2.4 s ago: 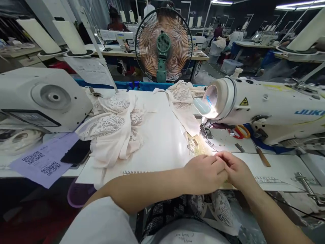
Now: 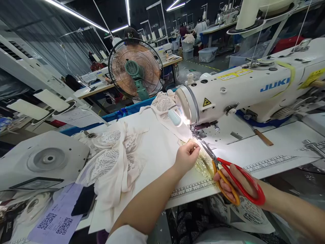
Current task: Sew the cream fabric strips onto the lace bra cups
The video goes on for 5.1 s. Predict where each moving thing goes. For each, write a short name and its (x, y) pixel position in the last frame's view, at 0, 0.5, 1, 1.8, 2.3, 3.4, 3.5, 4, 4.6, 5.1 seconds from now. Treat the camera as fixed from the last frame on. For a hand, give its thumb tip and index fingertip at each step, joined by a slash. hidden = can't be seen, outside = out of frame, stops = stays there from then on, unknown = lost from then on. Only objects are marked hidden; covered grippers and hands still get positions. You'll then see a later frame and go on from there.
red and orange handled scissors: (226, 173) (237, 139) (230, 131) stops
left hand: (199, 149)/(198, 153) (196, 147)/(195, 150) (197, 141)/(194, 144) (196, 147)/(198, 145) (193, 142)/(197, 141) (188, 139)/(189, 142) stops
right hand: (224, 170)/(218, 184) (232, 142)/(245, 143) (203, 137)/(203, 139) (196, 141)/(197, 142) (212, 139)/(215, 145) (197, 135)/(199, 136) stops

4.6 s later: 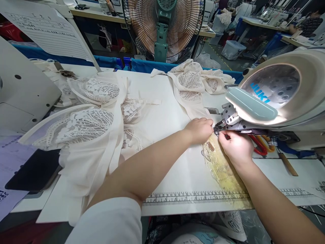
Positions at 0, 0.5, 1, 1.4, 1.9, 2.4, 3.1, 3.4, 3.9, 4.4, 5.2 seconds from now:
left hand: (207, 134)/(206, 137) (209, 134)/(207, 137) (208, 134)/(207, 137) (210, 134)/(209, 136) (214, 137)/(216, 135) (213, 138)/(217, 134) (214, 137)/(216, 134) (214, 137)/(217, 135) (211, 135)/(209, 138) (212, 128)/(216, 130) (216, 129)/(218, 129)

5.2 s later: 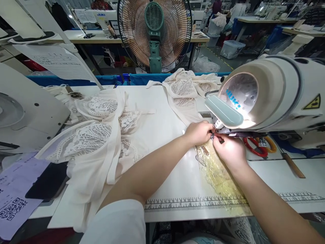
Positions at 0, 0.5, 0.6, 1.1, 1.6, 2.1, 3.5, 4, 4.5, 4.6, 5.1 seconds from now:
wooden-handled pick tool: (293, 165) (293, 165) (293, 165) (293, 165) (293, 165) (293, 165) (293, 165) (293, 165) (293, 165) (293, 163) (258, 175)
left hand: (210, 133)/(212, 133) (210, 133)/(212, 134) (210, 133)/(212, 134) (210, 133)/(211, 134) (206, 132)/(208, 132) (196, 130)/(199, 130) (212, 144)/(207, 129) (212, 144)/(207, 128) (213, 145)/(208, 129) (213, 147)/(208, 130) (211, 147)/(207, 130)
right hand: (217, 137)/(214, 137) (216, 137)/(215, 136) (217, 136)/(215, 136) (217, 136)/(215, 137) (215, 139)/(213, 137) (248, 167)/(240, 164) unknown

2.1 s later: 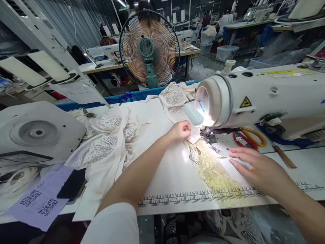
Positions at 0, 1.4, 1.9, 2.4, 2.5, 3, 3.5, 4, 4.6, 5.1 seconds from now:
wooden-handled pick tool: (284, 157) (284, 157) (284, 157) (284, 157) (285, 155) (237, 166) (218, 143) (205, 132) (206, 129) (204, 132)
left hand: (187, 133)/(189, 132) (202, 144)/(199, 131) (202, 144)/(199, 130) (203, 145)/(200, 131) (203, 146)/(200, 132) (202, 147)/(199, 132) (202, 148)/(201, 133) (205, 147)/(204, 136) (206, 146)/(204, 138) (203, 146)/(202, 133)

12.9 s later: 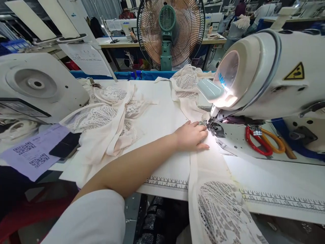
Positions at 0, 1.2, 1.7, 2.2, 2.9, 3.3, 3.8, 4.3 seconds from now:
cream lace bra: (218, 203) (217, 189) (211, 180) (204, 168) (205, 162) (204, 160) (202, 158) (196, 155)
left hand: (209, 148)/(205, 136) (204, 135)/(201, 129) (201, 127)/(196, 125) (205, 135)/(205, 134) (213, 144)/(211, 138) (212, 144)/(209, 137) (210, 143)/(207, 133) (205, 143)/(200, 132)

